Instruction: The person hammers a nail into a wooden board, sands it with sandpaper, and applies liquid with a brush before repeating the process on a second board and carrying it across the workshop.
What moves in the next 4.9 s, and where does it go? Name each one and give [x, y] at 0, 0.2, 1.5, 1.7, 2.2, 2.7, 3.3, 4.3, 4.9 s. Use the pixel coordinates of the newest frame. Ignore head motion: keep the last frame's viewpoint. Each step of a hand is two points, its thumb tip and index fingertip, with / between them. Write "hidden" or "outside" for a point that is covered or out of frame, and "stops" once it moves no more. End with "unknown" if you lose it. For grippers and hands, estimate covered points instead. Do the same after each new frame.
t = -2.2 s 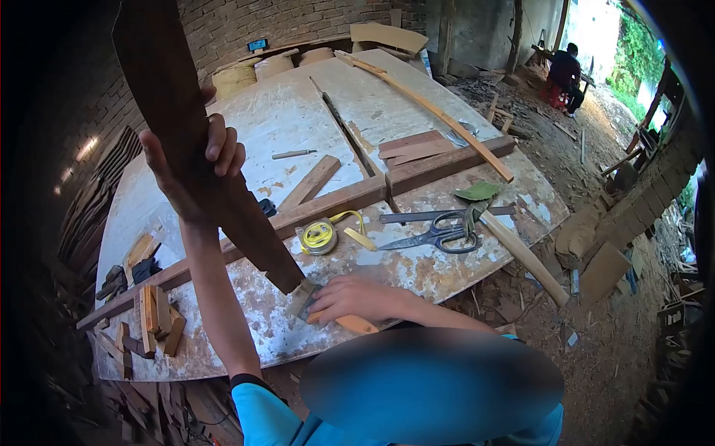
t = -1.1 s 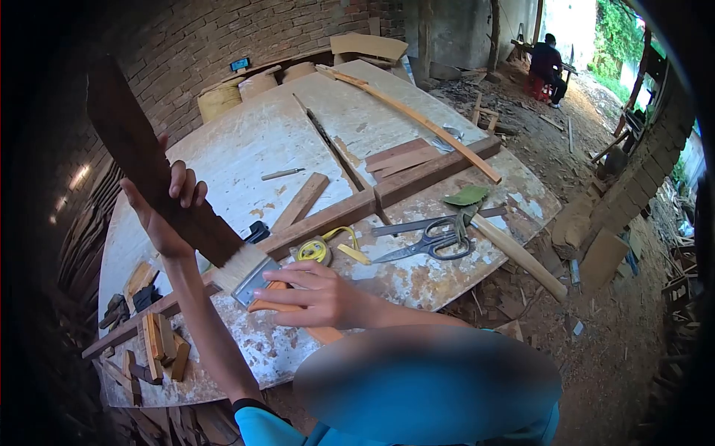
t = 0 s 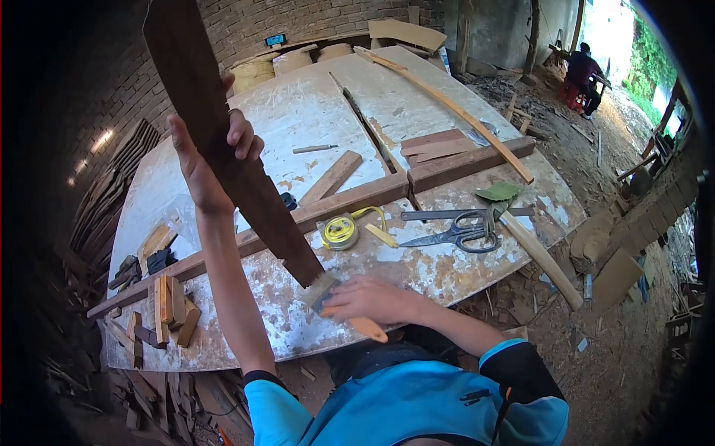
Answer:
dark brown wooden board: [229, 162] [245, 148] [283, 156] [313, 154] [311, 187] [219, 190] [223, 193] [226, 187] [225, 187]
orange-handled paintbrush: [341, 309] [330, 280] [346, 147] [440, 82] [440, 147] [415, 243] [407, 249] [365, 267] [364, 266]
left hand: [166, 120]/[237, 79] [183, 110]/[263, 71] [228, 79]/[300, 69] [291, 75]/[352, 94] [321, 91]/[353, 80] [235, 203]/[222, 138] [259, 218]/[229, 151] [238, 204]/[227, 145] [218, 188]/[219, 141]
right hand: [343, 315]/[329, 312] [335, 291]/[327, 285] [354, 186]/[353, 170] [429, 111]/[444, 105] [451, 158]/[471, 125] [415, 234]/[419, 224] [410, 243]/[415, 235] [362, 274]/[370, 265] [363, 283]/[359, 274]

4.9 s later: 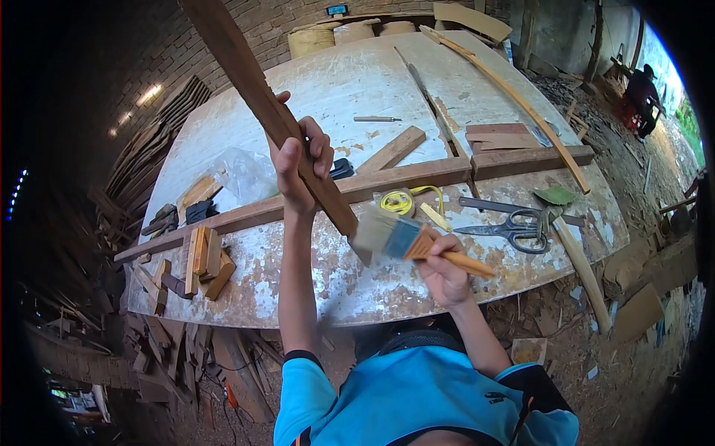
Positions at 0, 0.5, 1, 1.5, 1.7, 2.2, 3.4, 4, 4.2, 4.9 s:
dark brown wooden board: [293, 139] [289, 123] [281, 123] [288, 114] [319, 115] [342, 118] [290, 134] [341, 175] [336, 184] [338, 192]
orange-handled paintbrush: [422, 244] [407, 252] [404, 226] [418, 225] [398, 223] [394, 218] [458, 238] [476, 234] stops
long light wooden strip: [517, 98] [517, 98] [517, 98] [517, 98] [517, 98] [517, 98] [517, 98] [511, 88] [511, 90] [497, 107]
left hand: [288, 138]/[290, 92] [290, 137]/[295, 89] [292, 144]/[293, 95] [304, 149]/[303, 94] [323, 139]/[331, 87] [315, 122]/[358, 84] [274, 130]/[313, 139] [320, 181]/[324, 193] [322, 186]/[327, 193] [324, 195]/[315, 200]
right hand: [418, 262]/[416, 252] [421, 247]/[413, 233] [397, 247]/[392, 237] [441, 223]/[430, 220] [395, 237]/[393, 227] [404, 230]/[397, 220] [461, 236]/[462, 212] [558, 169]/[565, 156] [539, 155]/[545, 160] [513, 169]/[514, 173]

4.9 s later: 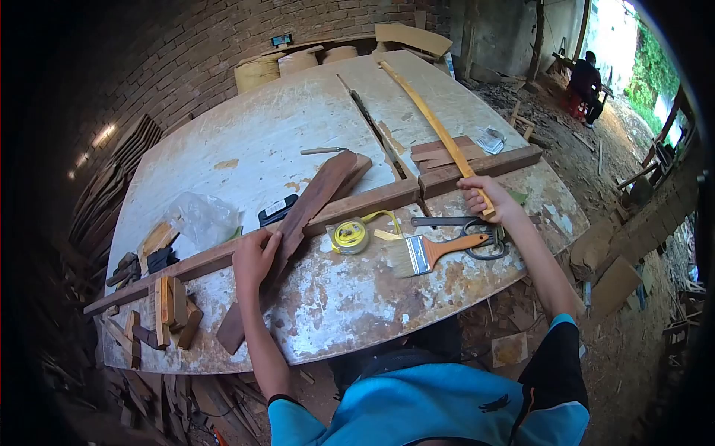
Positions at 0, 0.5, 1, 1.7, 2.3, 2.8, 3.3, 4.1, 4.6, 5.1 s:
dark brown wooden board: [290, 232] [285, 238] [326, 236] [326, 236] [326, 236] [326, 236] [326, 236] hidden hidden hidden
long light wooden strip: [438, 127] [430, 129] [473, 135] [669, 317] [579, 247] [596, 240] [647, 335] outside [585, 442] hidden
left hand: [278, 234]/[270, 240] [270, 233]/[257, 215] [267, 233]/[258, 216] [444, 154]/[436, 157] [437, 134]/[448, 144] [447, 144]/[452, 151] [506, 138]/[511, 144] outside [558, 444]/[553, 441] [635, 406]/[633, 405]
right hand: [461, 182]/[462, 186] [479, 202]/[486, 188] [474, 207]/[481, 213] [566, 393]/[573, 374] outside/[579, 415] [578, 434]/[599, 404] outside outside outside outside

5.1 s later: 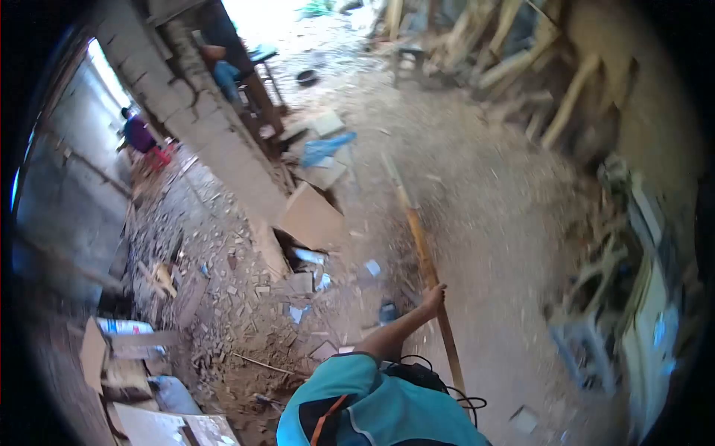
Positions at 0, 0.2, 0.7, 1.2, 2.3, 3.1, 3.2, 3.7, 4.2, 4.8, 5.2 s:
long light wooden strip: [433, 290] [429, 204] [478, 135] [470, 101] [432, 43] outside outside outside [331, 2] [325, 0] outside
left hand: [444, 285]/[442, 289] [438, 196]/[436, 200] [486, 127]/[483, 131] [468, 99]/[471, 103] [390, 62]/[388, 66] [374, 11]/[372, 12] [365, 7]/[362, 7] [341, 12]/[339, 14] [326, 14]/[326, 15] [324, 10]/[323, 11] [321, 11]/[320, 12]
right hand: [482, 361]/[482, 365] [486, 317]/[488, 322] [480, 157]/[482, 157] [481, 119]/[483, 121] [439, 47]/[442, 50] outside outside outside outside/[329, 1] outside outside

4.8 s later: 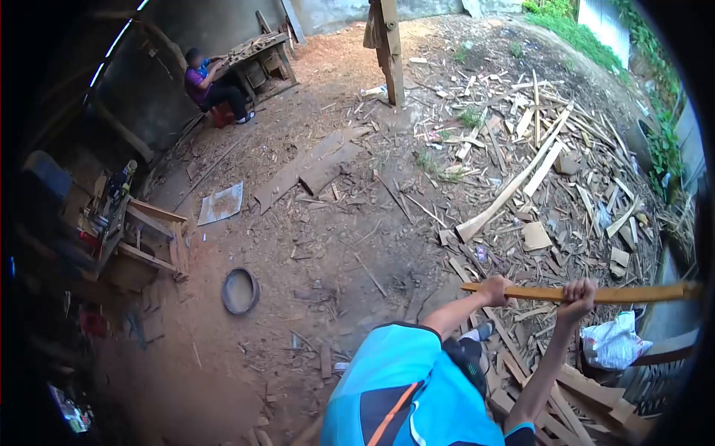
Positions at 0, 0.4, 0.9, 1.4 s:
long light wooden strip: [581, 294] [632, 243] [648, 251] [650, 242]
left hand: [511, 298]/[506, 292] [540, 266]/[536, 262] [590, 237]/[584, 234] [622, 215]/[618, 213]
right hand: [588, 278]/[585, 293] [655, 228]/[649, 221] [661, 249]/[657, 246] [658, 247]/[658, 251]

